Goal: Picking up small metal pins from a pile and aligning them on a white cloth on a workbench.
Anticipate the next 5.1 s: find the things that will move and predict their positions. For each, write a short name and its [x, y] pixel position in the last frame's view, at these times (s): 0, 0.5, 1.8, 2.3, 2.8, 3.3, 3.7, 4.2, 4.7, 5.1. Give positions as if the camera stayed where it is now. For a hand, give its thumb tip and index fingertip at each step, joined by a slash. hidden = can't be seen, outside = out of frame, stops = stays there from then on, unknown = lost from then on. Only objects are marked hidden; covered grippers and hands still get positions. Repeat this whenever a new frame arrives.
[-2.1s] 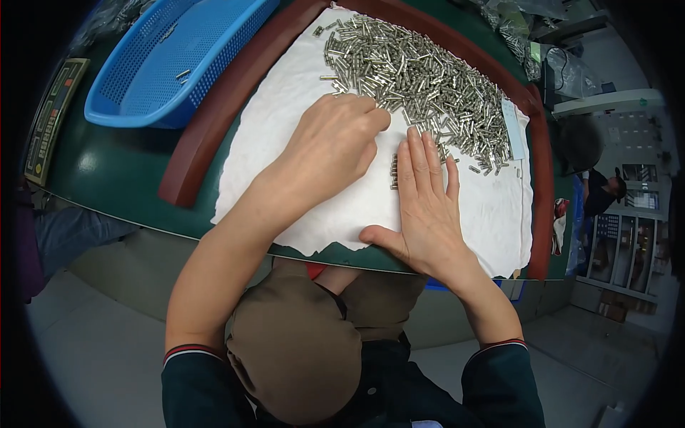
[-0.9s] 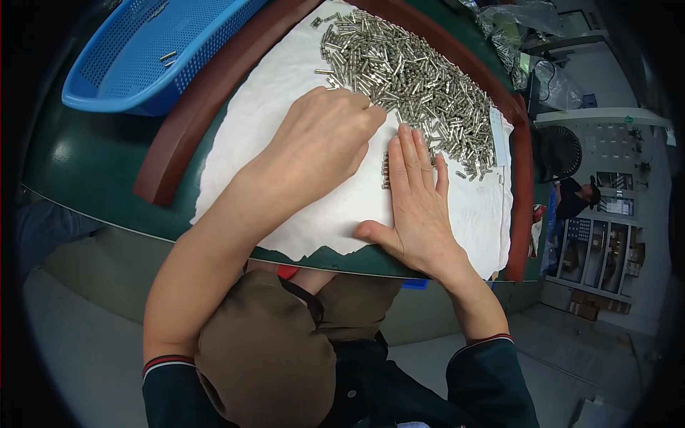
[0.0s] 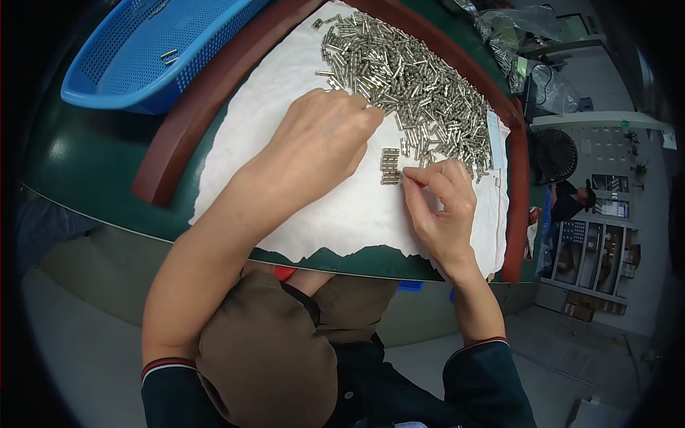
first bunch of small silver metal pins: [390, 167] [390, 167] [390, 167] [385, 171] [387, 173] [390, 174] [390, 174] [374, 170] [374, 171] [378, 178]
left hand: [354, 131]/[360, 128] [356, 130]/[358, 128] [359, 130]/[356, 129] [359, 131]/[355, 130] [359, 131]/[355, 129] [350, 147]/[354, 138] [371, 218]/[374, 122] [351, 191]/[362, 145] [357, 188]/[363, 154] [361, 225]/[376, 152]
right hand: [406, 183]/[405, 175] [403, 186]/[405, 184] [389, 197]/[398, 174] [348, 239]/[391, 144] [352, 239]/[392, 151] [459, 112]/[462, 96] [465, 124]/[477, 116] [455, 115]/[462, 105] [456, 116]/[460, 109] [453, 117]/[457, 109]

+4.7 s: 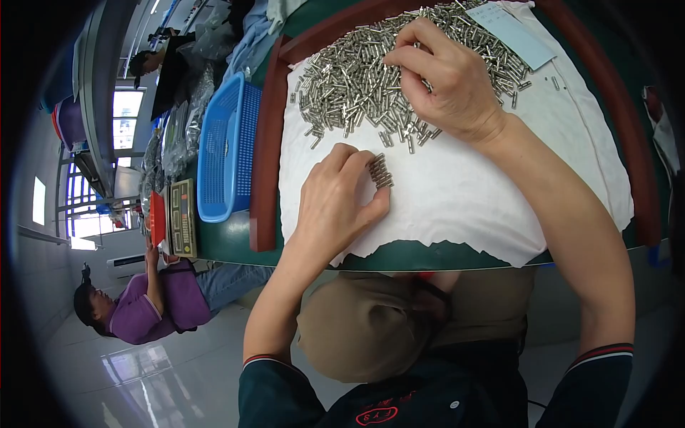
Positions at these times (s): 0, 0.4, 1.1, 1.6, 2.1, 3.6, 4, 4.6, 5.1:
first bunch of small silver metal pins: [380, 171] [383, 176] [385, 178] [385, 174] hidden [377, 151] [400, 136] [381, 134] [336, 132]
left hand: [378, 192]/[367, 162] [394, 222]/[373, 155] [385, 224]/[371, 181] [380, 205]/[367, 161] [379, 185]/[371, 172] [371, 166]/[362, 163] [387, 126]/[414, 117] [360, 123]/[385, 117] [318, 116]/[343, 105]
right hand: [406, 64]/[390, 60] [406, 67]/[391, 62] [413, 63]/[395, 59] [416, 61]/[397, 59] [415, 67]/[402, 64] [390, 118]/[377, 114] [382, 114]/[380, 113] [392, 120]/[391, 114] [386, 103]/[386, 96]

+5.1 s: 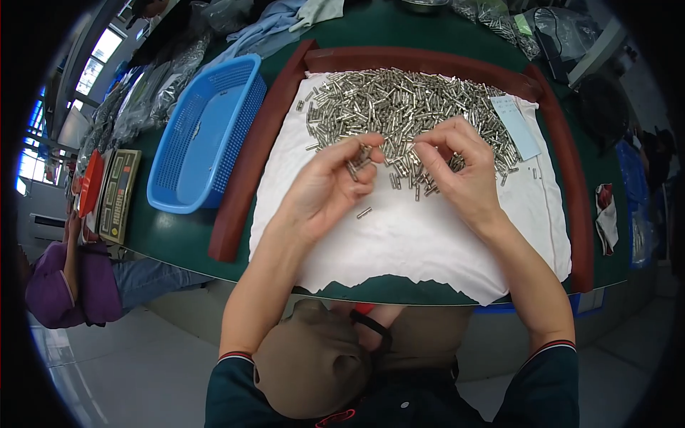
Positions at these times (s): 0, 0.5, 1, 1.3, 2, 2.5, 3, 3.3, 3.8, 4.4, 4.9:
second bunch of small silver metal pins: hidden hidden hidden hidden hidden hidden [412, 201] [408, 200] [405, 204] [397, 199] [394, 200]
left hand: [346, 138]/[372, 138] [183, 131]/[180, 120] [375, 195]/[365, 189] [398, 186]/[387, 176] [393, 192]/[386, 188] [397, 194]/[385, 192] [395, 208]/[390, 196] [381, 204]/[378, 197] [372, 199]/[372, 195] stops
right hand: [413, 151]/[415, 146] [375, 220]/[368, 214] [450, 186]/[448, 177] [433, 187]/[430, 180] [432, 196]/[434, 189] [427, 199]/[426, 188] [423, 201]/[426, 188] [423, 197]/[424, 189] [408, 193]/[420, 179] [416, 193]/[433, 165] [423, 186]/[432, 178]

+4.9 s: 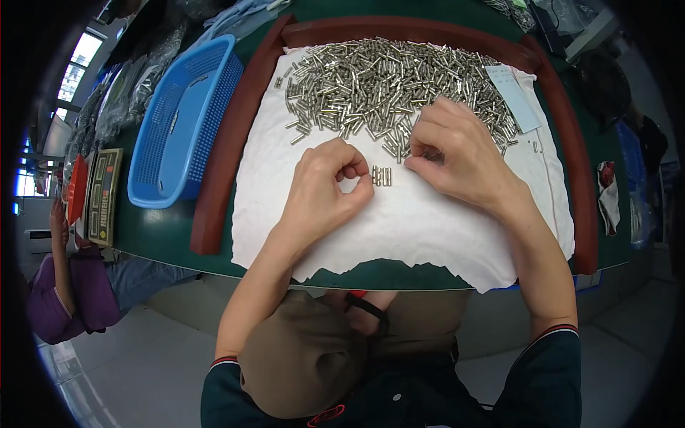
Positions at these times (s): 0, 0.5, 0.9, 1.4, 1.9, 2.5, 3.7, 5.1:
second bunch of small silver metal pins: [382, 177] [376, 174] hidden hidden hidden [384, 147] [371, 155] hidden
left hand: [357, 178]/[355, 174] [364, 178]/[349, 176] [366, 181]/[356, 177] [356, 177]/[354, 175] [357, 158]/[353, 152] [368, 143]/[385, 151] [351, 141]/[385, 152] [326, 119]/[322, 101]
right hand: [413, 160]/[422, 151] [400, 149]/[420, 150] [403, 143]/[422, 146] [403, 146]/[420, 147] [398, 154]/[415, 150] [388, 157]/[390, 139] [393, 147]/[392, 126] [395, 158]/[397, 151]

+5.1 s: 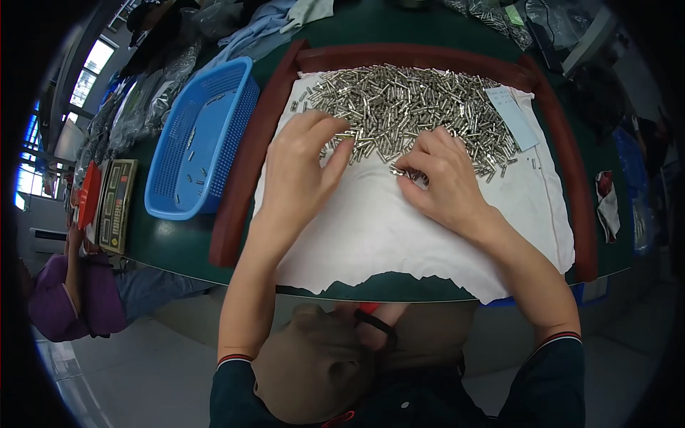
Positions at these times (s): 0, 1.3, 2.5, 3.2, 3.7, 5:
third bunch of small silver metal pins: [398, 171] [393, 185] [395, 192] [396, 199] [395, 200] [392, 187]
left hand: [340, 143]/[337, 127] [340, 319]/[364, 301] [373, 192]/[382, 183] [371, 198]/[380, 190] [369, 198]/[380, 191] [374, 194]/[374, 181]
right hand: [403, 180]/[404, 173] [420, 179]/[413, 177] [417, 186]/[423, 187] [418, 192]/[411, 188] [408, 204]/[422, 197] [407, 193]/[399, 176]

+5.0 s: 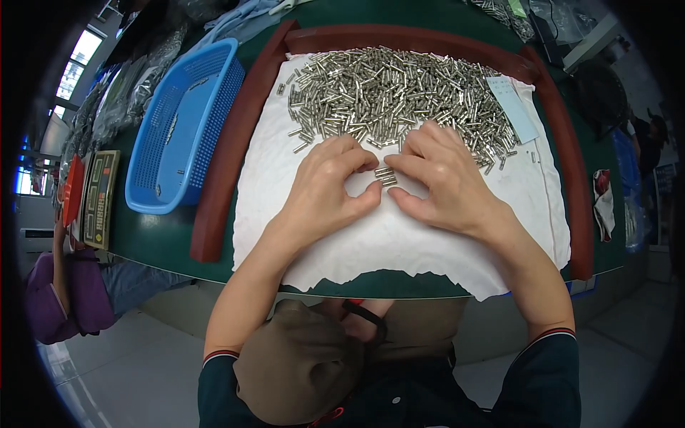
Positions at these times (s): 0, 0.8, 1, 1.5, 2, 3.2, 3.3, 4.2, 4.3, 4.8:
third bunch of small silver metal pins: [385, 177] [385, 163] [385, 159] [385, 150] [393, 157] [253, 112] [174, 114] [197, 122] [160, 127] hidden
left hand: [366, 184]/[365, 170] [367, 183]/[370, 178] [368, 181]/[370, 176] [376, 144]/[390, 151] [386, 151]/[404, 161] [254, 114]/[271, 108] [184, 115]/[190, 103] [173, 129]/[195, 112] [152, 132]/[164, 119] [371, 175]/[363, 159]
right hand: [401, 184]/[393, 165] [420, 146]/[418, 141] [417, 149]/[414, 141] [389, 180]/[390, 140] [397, 168]/[404, 152] [436, 125]/[439, 123] [442, 123]/[442, 122] [442, 129]/[441, 128] [436, 132]/[435, 129] [451, 167]/[451, 164]

